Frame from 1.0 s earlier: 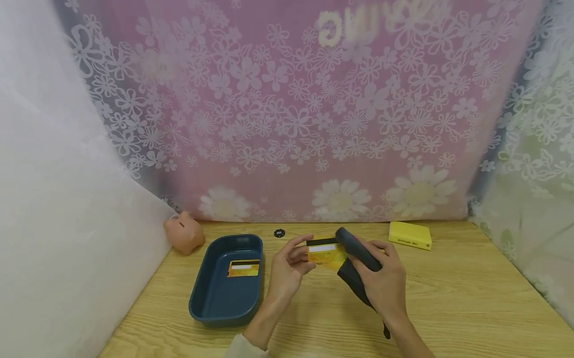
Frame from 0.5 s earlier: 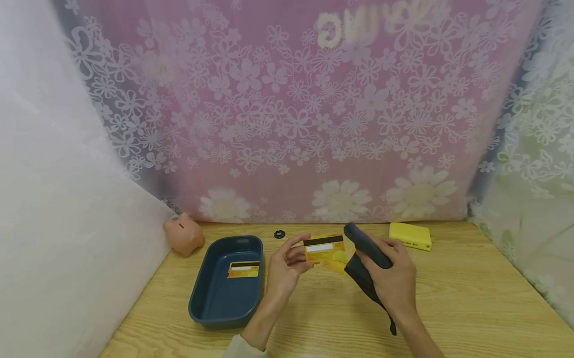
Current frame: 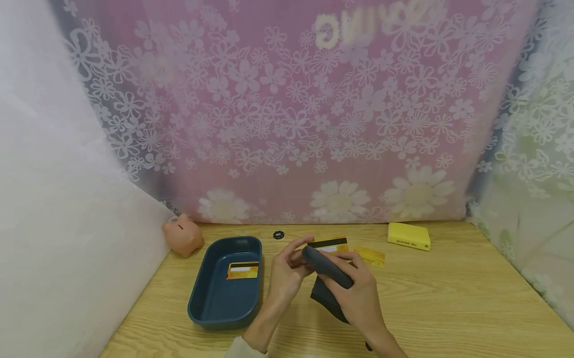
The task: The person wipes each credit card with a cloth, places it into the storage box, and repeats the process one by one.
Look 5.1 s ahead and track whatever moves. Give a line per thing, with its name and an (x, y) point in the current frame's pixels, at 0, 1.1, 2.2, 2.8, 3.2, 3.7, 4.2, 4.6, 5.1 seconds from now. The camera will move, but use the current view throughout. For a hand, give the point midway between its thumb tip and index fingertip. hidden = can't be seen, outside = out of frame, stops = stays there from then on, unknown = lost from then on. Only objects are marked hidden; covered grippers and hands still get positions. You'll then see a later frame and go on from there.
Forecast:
dark gray cloth: (328, 277) (340, 271) (346, 267) (323, 280) (339, 270) (370, 259) (383, 258) (398, 263) (409, 271)
yellow credit card: (329, 249) (329, 253) (322, 252) (334, 254) (329, 255) (325, 253) (306, 250) (268, 254) (233, 260)
left hand: (321, 250) (324, 253) (318, 249) (325, 254) (324, 254) (318, 250) (299, 246) (263, 249) (229, 255)
right hand: (327, 263) (340, 255) (346, 252) (323, 267) (339, 257) (369, 243) (385, 241) (398, 247) (408, 253)

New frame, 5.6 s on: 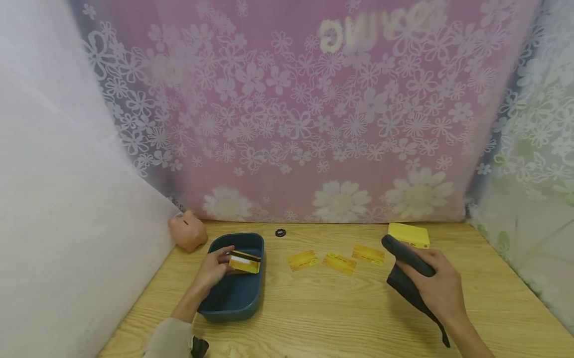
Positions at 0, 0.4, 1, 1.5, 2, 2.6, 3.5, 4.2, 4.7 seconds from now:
dark gray cloth: (406, 268) (407, 269) (403, 269) (400, 269) (396, 268) (390, 268) (391, 268) (382, 269) (367, 271)
yellow credit card: (302, 261) (302, 261) (302, 261) (302, 261) (302, 261) (304, 259) (303, 259) (310, 259) (317, 253)
left hand: (238, 256) (243, 257) (245, 252) (270, 240) (307, 247) (305, 261) (302, 263) (307, 256) (313, 250)
right hand: (405, 252) (407, 252) (403, 252) (401, 252) (396, 253) (390, 252) (390, 253) (381, 252) (364, 254)

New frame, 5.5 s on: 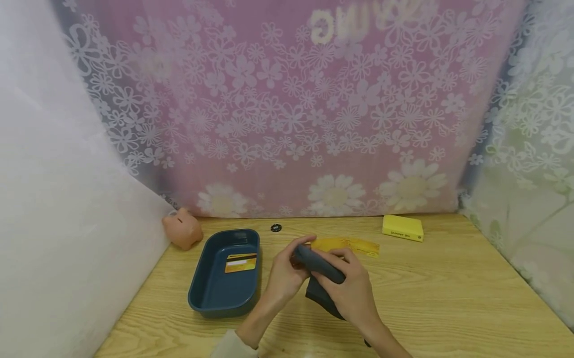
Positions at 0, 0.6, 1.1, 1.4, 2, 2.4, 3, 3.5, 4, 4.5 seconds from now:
dark gray cloth: (320, 274) (336, 274) (362, 270) (370, 269) (327, 280) (320, 278) (339, 271) (362, 263) (342, 264) (317, 275)
right hand: (319, 262) (335, 260) (362, 256) (370, 254) (325, 266) (318, 265) (338, 258) (362, 248) (341, 249) (315, 261)

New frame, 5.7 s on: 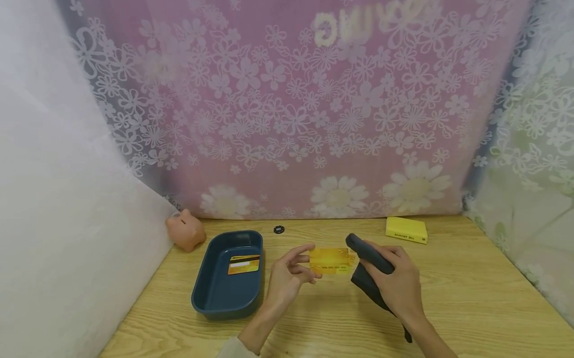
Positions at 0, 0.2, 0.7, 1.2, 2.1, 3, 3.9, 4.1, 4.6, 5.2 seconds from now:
dark gray cloth: (370, 266) (368, 267) (368, 266) (368, 267) (354, 268) (331, 277) (370, 266) (364, 267) (329, 276) (330, 277)
yellow credit card: (328, 262) (327, 261) (323, 264) (320, 266) (326, 252) (332, 250) (326, 253) (328, 253) (331, 251) (333, 251)
right hand: (369, 251) (367, 251) (367, 251) (366, 251) (352, 252) (331, 263) (369, 250) (362, 251) (327, 262) (329, 262)

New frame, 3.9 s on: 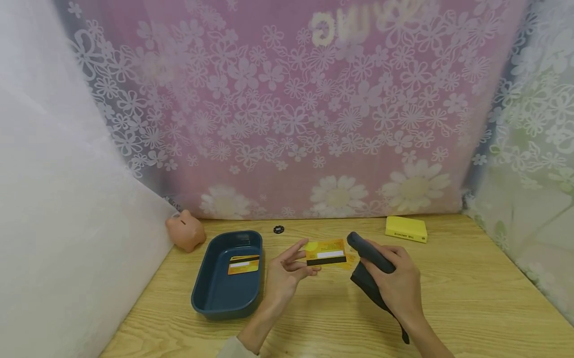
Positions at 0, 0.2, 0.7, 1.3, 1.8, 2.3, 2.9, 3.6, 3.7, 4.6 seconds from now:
dark gray cloth: (370, 266) (363, 266) (328, 276) (329, 276) (353, 268) (371, 260) (328, 278) (330, 277) (334, 275) (367, 264)
right hand: (368, 249) (361, 251) (326, 262) (328, 262) (352, 253) (369, 244) (324, 264) (328, 264) (333, 262) (366, 247)

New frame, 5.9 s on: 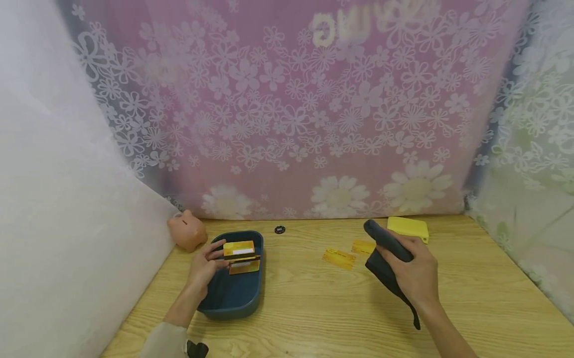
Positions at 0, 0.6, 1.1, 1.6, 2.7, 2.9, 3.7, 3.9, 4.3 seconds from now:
dark gray cloth: (386, 255) (388, 255) (386, 255) (390, 256) (397, 255) (396, 253) (396, 240) (397, 239) (391, 242)
yellow credit card: (239, 251) (246, 260) stops
left hand: (233, 251) (240, 258) (242, 254) (247, 247) (328, 243) (331, 244) (338, 256) stops
right hand: (387, 238) (389, 238) (387, 238) (390, 239) (397, 237) (398, 235) (400, 221) (401, 221) (393, 223)

